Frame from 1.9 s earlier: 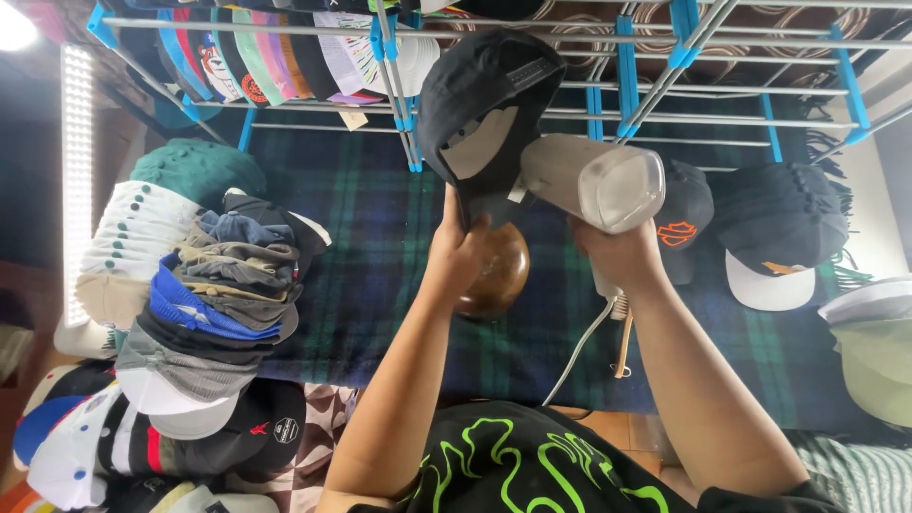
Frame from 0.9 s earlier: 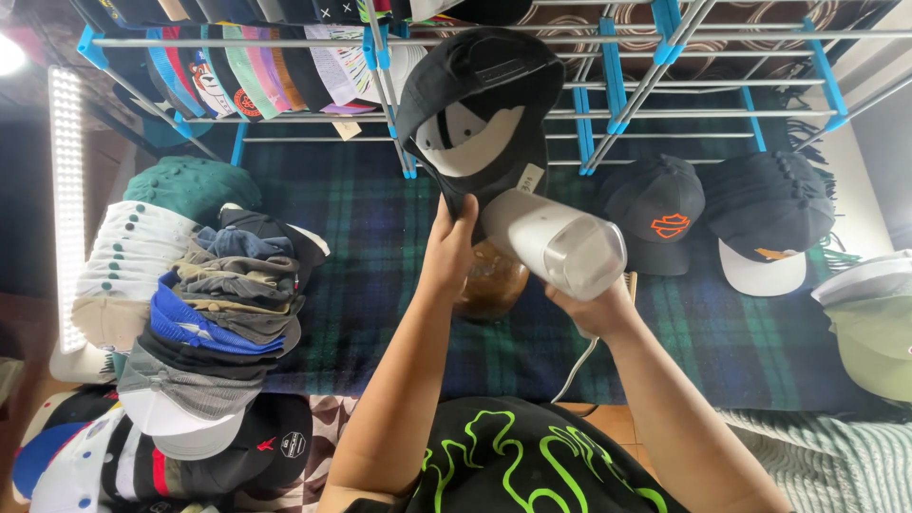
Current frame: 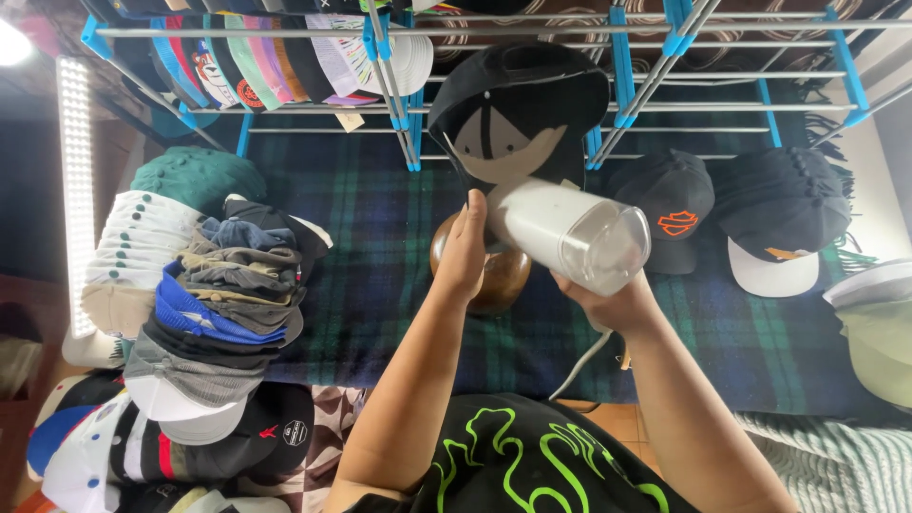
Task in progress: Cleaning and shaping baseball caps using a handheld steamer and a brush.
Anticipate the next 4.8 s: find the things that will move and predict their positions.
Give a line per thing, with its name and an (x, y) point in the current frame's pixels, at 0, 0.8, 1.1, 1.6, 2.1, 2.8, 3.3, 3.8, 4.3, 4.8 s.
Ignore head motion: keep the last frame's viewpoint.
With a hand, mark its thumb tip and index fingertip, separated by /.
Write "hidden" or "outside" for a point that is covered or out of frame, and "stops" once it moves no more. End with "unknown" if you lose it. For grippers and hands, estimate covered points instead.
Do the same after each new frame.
black cap with orange shield logo: (519, 121) (532, 127) (543, 128) (573, 128) (523, 130) (482, 123) (483, 125) (498, 123) (476, 157) (424, 223)
white handheld steamer: (570, 235) (566, 238) (567, 222) (589, 210) (559, 245) (562, 244) (580, 223) (586, 219) (619, 188) (552, 230)
left hand: (476, 184)/(479, 187) (458, 190)/(461, 156) (461, 197)/(463, 161) (498, 226)/(490, 181) (468, 219)/(455, 174) (466, 211)/(463, 191) (470, 212)/(459, 185) (487, 219)/(464, 184) (460, 234)/(442, 210) (414, 289)/(413, 274)
right hand: (547, 269)/(562, 261) (545, 276)/(554, 285) (538, 262)/(544, 275) (566, 241)/(565, 269) (547, 285)/(558, 300) (546, 274)/(559, 280) (553, 265)/(563, 269) (573, 249)/(582, 251) (606, 212)/(596, 218) (547, 241)/(538, 253)

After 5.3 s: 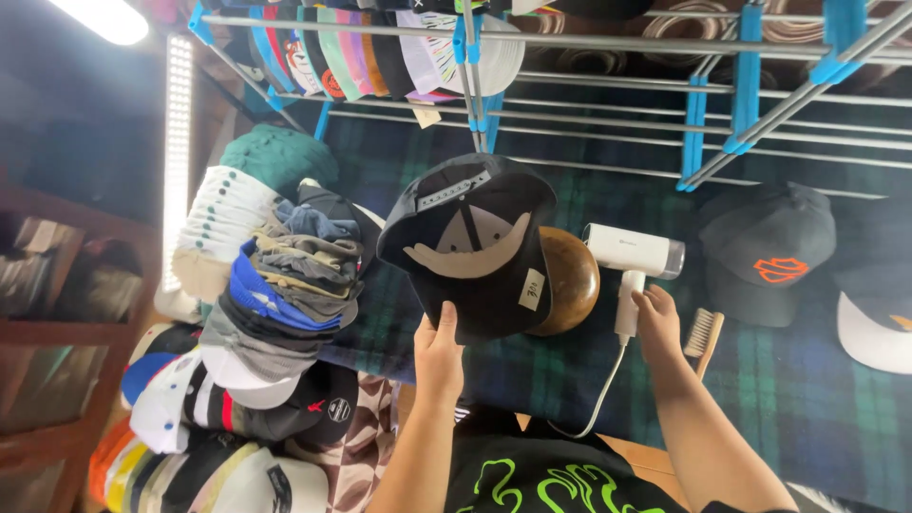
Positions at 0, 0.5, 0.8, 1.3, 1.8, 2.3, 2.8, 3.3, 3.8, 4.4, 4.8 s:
black cap with orange shield logo: (470, 242) (584, 284) (571, 303) (532, 300) (524, 300) (641, 319) (776, 288) (768, 271) stops
white handheld steamer: (634, 256) (649, 250) (658, 246) stops
wooden brush: (704, 342) (704, 342) (704, 342) (704, 342) (704, 342) (704, 342) (704, 342) (704, 348) (700, 347) (696, 309) (696, 309)
left hand: (443, 303)/(458, 293) (515, 306)/(519, 301) (443, 264)/(455, 236) (487, 297)/(494, 305) (475, 290)/(467, 316) (618, 272)/(585, 303) (719, 329)/(701, 296) (705, 357)/(712, 335) (704, 351)/(704, 324) (753, 261)/(710, 246) (764, 266)/(711, 249)
right hand: (633, 289)/(647, 284) (587, 337)/(548, 330) (658, 340)/(681, 294) (602, 338)/(647, 301) (604, 337)/(638, 301) (685, 379)/(699, 354) (800, 338)/(802, 338) (793, 321)/(794, 326) (796, 353)/(806, 359) (858, 254)/(871, 254) (817, 259)/(834, 259)

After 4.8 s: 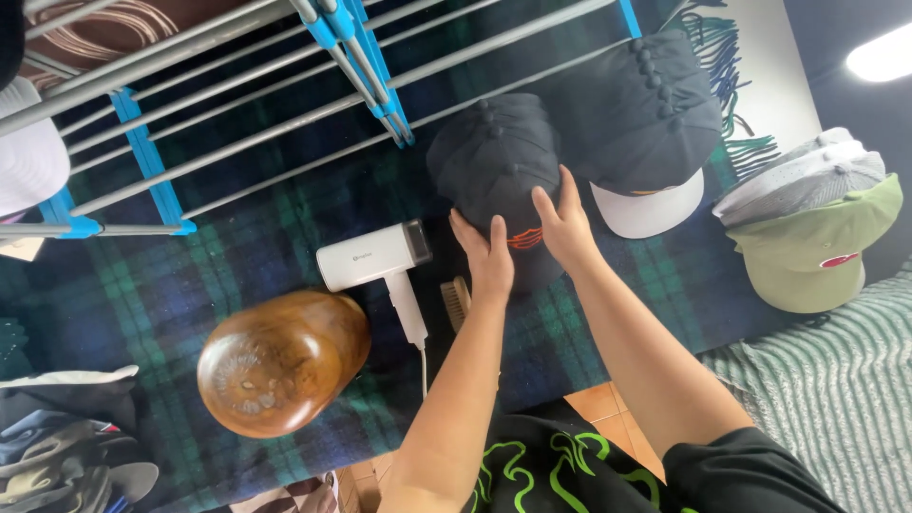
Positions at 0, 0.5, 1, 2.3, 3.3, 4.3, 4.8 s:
black cap with orange shield logo: (513, 207) (512, 211) (506, 191) (508, 189) (493, 210) stops
black cap with grey brim and fish logo: (650, 164) (650, 164) (650, 164) (650, 164) (650, 164) (649, 154) (793, 180)
left hand: (497, 215)/(454, 209) (488, 200)/(445, 204) (483, 182)/(440, 186) (491, 238)/(461, 224) (504, 311)/(489, 293) (526, 320)/(516, 305) (521, 316)/(516, 301)
right hand: (537, 186)/(562, 166) (536, 175)/(568, 152) (518, 176)/(555, 144) (552, 224)/(566, 197) (670, 217)/(686, 220) (689, 200)/(702, 205) (740, 218)/(729, 207)

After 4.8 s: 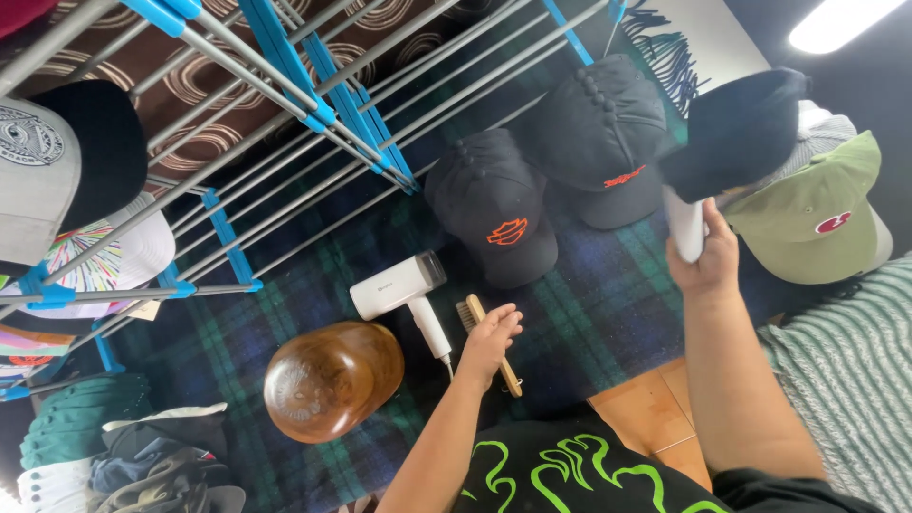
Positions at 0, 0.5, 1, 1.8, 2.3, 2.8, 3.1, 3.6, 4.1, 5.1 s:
black cap with grey brim and fish logo: (724, 154) (507, 238) (359, 382) outside outside (385, 425) (341, 377) (276, 365) (309, 404) (333, 388)
left hand: (514, 315)/(513, 305) (513, 300)/(485, 252) (353, 411)/(344, 359) outside/(256, 508) outside (325, 420)/(326, 394) (287, 360)/(291, 348) (259, 419)/(239, 402) (297, 469)/(279, 435) (287, 452)/(264, 435)
right hand: (705, 198)/(693, 190) (568, 287)/(539, 297) (450, 376)/(426, 357) (399, 442)/(394, 410) (400, 435)/(398, 403) (412, 396)/(409, 368) (416, 362)/(411, 337) (331, 394)/(338, 338) (356, 473)/(362, 415) (386, 435)/(391, 403)

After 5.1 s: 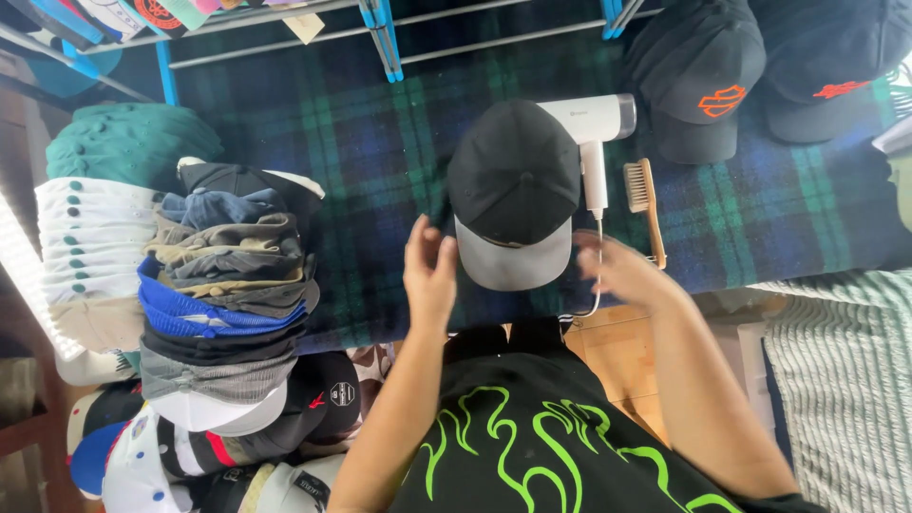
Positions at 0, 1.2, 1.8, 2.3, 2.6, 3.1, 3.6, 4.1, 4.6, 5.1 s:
black cap with grey brim and fish logo: (514, 192) (518, 192) (517, 195) (521, 201) (528, 205) (510, 199) stops
black cap with red lettering: (834, 68) (834, 68) (834, 68) (834, 68) (834, 68) (834, 68) (848, 58) outside outside (875, 126)
left hand: (449, 242)/(424, 218) (505, 118)/(498, 110) (496, 142)/(496, 123) (534, 171)/(536, 144) (555, 161)/(557, 135) (571, 142)/(574, 127) (803, 169)/(795, 148) outside/(870, 65) outside (850, 97)/(838, 85)
right hand: (578, 248)/(571, 226) (528, 135)/(527, 111) (540, 149)/(547, 118) (561, 175)/(574, 146) (604, 174)/(607, 154) (821, 144)/(817, 150) (834, 131)/(821, 140) outside (903, 142)/(890, 142) (848, 172)/(848, 163)

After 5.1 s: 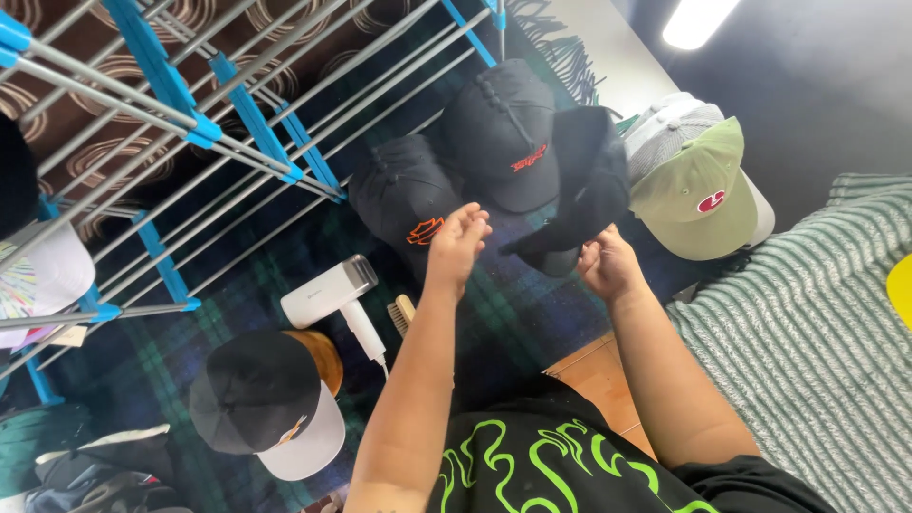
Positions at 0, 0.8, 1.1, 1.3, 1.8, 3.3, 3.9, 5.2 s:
wooden brush: (403, 316) (403, 316) (403, 316) (403, 316) (403, 316) (403, 316) (403, 316) (228, 406)
black cap with red lettering: (577, 192) (551, 179) (563, 181) (566, 179) (585, 209) (518, 150) stops
left hand: (482, 221)/(480, 206) (522, 131)/(512, 116) (546, 167)/(539, 164) (563, 205)/(554, 201) (581, 242)/(572, 238) (513, 200)/(484, 176) (398, 345)/(401, 329) (251, 444)/(194, 411)
right hand: (593, 227)/(591, 218) (590, 226)/(604, 219) (588, 228)/(594, 217) (586, 224)/(592, 219) (582, 228)/(587, 217) (544, 198)/(548, 211) (518, 291)/(515, 292) (270, 397)/(249, 393)

